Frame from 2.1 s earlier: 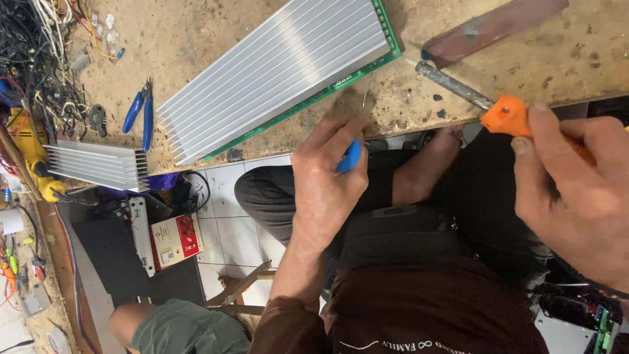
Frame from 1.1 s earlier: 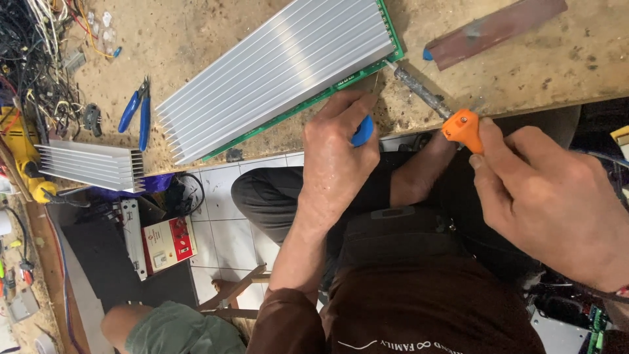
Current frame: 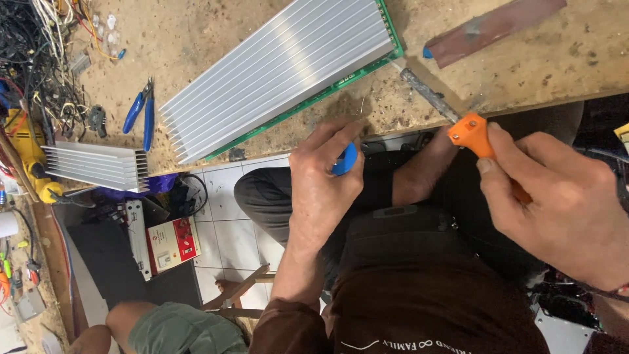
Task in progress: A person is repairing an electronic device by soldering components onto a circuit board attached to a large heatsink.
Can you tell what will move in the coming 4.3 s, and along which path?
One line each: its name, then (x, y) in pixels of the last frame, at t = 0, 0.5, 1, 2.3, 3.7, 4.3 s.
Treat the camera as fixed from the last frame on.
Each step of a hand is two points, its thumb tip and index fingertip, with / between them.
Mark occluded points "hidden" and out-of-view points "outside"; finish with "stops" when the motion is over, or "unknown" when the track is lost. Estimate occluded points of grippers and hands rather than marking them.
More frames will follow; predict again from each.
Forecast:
orange-handled soldering iron: (469, 132) (463, 129) (449, 138) (449, 142) (452, 140) (447, 141)
blue spool of solder wire: (345, 159) (350, 154) (349, 162) (349, 164) (350, 145) (356, 131)
left hand: (355, 143)/(366, 125) (360, 137)/(371, 118) (354, 149)/(365, 130) (355, 152)/(367, 131) (358, 132)/(368, 114) (361, 122)/(378, 103)
right hand: (491, 160)/(489, 132) (486, 160)/(482, 129) (464, 170)/(465, 141) (466, 167)/(464, 144) (463, 173)/(471, 146) (464, 170)/(460, 144)

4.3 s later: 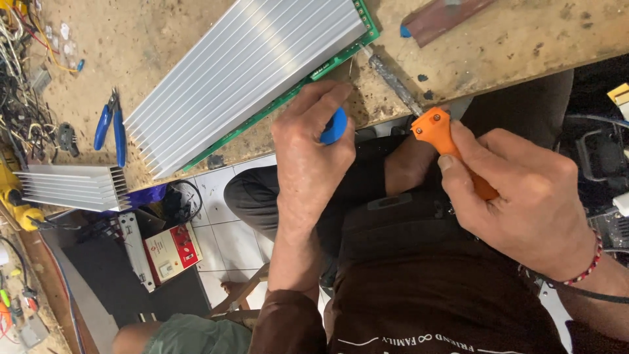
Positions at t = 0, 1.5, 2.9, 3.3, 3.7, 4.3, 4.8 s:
orange-handled soldering iron: (432, 127) (437, 124) (435, 124) (439, 127) (450, 130) (435, 120) (446, 131)
blue spool of solder wire: (334, 126) (335, 119) (337, 116) (338, 116) (321, 139) (309, 158) (305, 161)
left hand: (338, 115)/(354, 93) (343, 108)/(355, 86) (346, 105)/(359, 81) (347, 104)/(360, 82) (333, 122)/(342, 102) (317, 141)/(326, 124) (317, 143)/(323, 127)
right hand: (453, 156)/(447, 128) (458, 152)/(452, 127) (457, 152)/(448, 126) (462, 152)/(454, 130) (469, 157)/(468, 132) (455, 150)/(455, 123) (467, 157)/(465, 134)

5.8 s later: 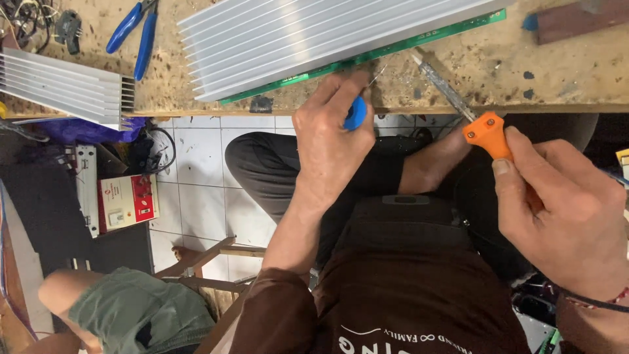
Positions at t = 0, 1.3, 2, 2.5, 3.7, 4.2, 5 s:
orange-handled soldering iron: (486, 131) (474, 118) (475, 117) (475, 117) (468, 123) stops
blue spool of solder wire: (355, 113) (362, 105) (362, 104) (362, 104) (370, 100) (374, 98) (377, 97)
left hand: (364, 95)/(370, 80) (376, 83)/(367, 64) (376, 84)/(369, 65) (376, 85)/(369, 64) (377, 81)/(371, 59) (377, 81)/(374, 65) (377, 78)/(376, 65)
right hand: (511, 157)/(510, 131) (496, 148)/(495, 115) (498, 149)/(496, 116) (499, 147)/(494, 115) (487, 157)/(486, 123) stops

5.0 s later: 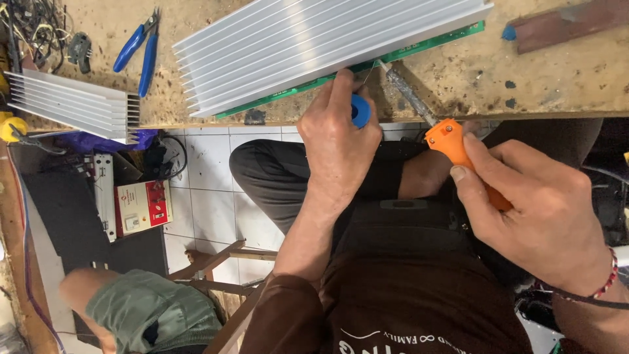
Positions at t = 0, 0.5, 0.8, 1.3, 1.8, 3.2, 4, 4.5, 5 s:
orange-handled soldering iron: (445, 137) (453, 139) (447, 137) (448, 136) (445, 135) (469, 161) (459, 125) (433, 144) (429, 132)
blue spool of solder wire: (359, 111) (354, 116) (357, 113) (358, 111) (359, 112) (380, 229) (330, 212) (303, 176) (299, 175)
left hand: (358, 93)/(355, 81) (355, 96)/(350, 88) (357, 94)/(353, 80) (357, 93)/(353, 79) (358, 92)/(354, 79) (391, 230)/(391, 188) (341, 190)/(351, 178) (305, 151)/(316, 157) (303, 149)/(313, 162)
right hand: (463, 169)/(462, 140) (474, 169)/(470, 146) (467, 168)/(464, 140) (467, 167)/(466, 140) (464, 164)/(460, 137) (412, 190)/(432, 177) (425, 156)/(447, 145) (449, 167)/(449, 136) (445, 156)/(445, 123)

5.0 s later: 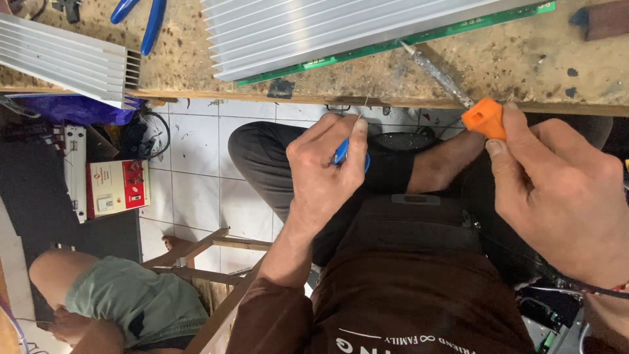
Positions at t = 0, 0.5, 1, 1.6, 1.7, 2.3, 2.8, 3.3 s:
orange-handled soldering iron: (485, 118) (478, 117) (460, 130) (464, 127) (463, 126) (460, 129) (460, 128) (464, 124)
blue spool of solder wire: (350, 153) (351, 147) (353, 145) (353, 142) stops
left hand: (361, 123)/(366, 140) (363, 114)/(359, 145) (364, 112)/(362, 140) (366, 111)/(365, 137) (365, 110)/(367, 135) (367, 108)/(364, 136) (368, 106)/(371, 128) (369, 106)/(365, 134)
right hand: (499, 146)/(506, 109) (495, 141)/(499, 107) (472, 169)/(474, 124) (477, 160)/(480, 127) (476, 161)/(475, 125) (471, 164)/(471, 130) (473, 161)/(473, 130) (478, 163)/(480, 122)

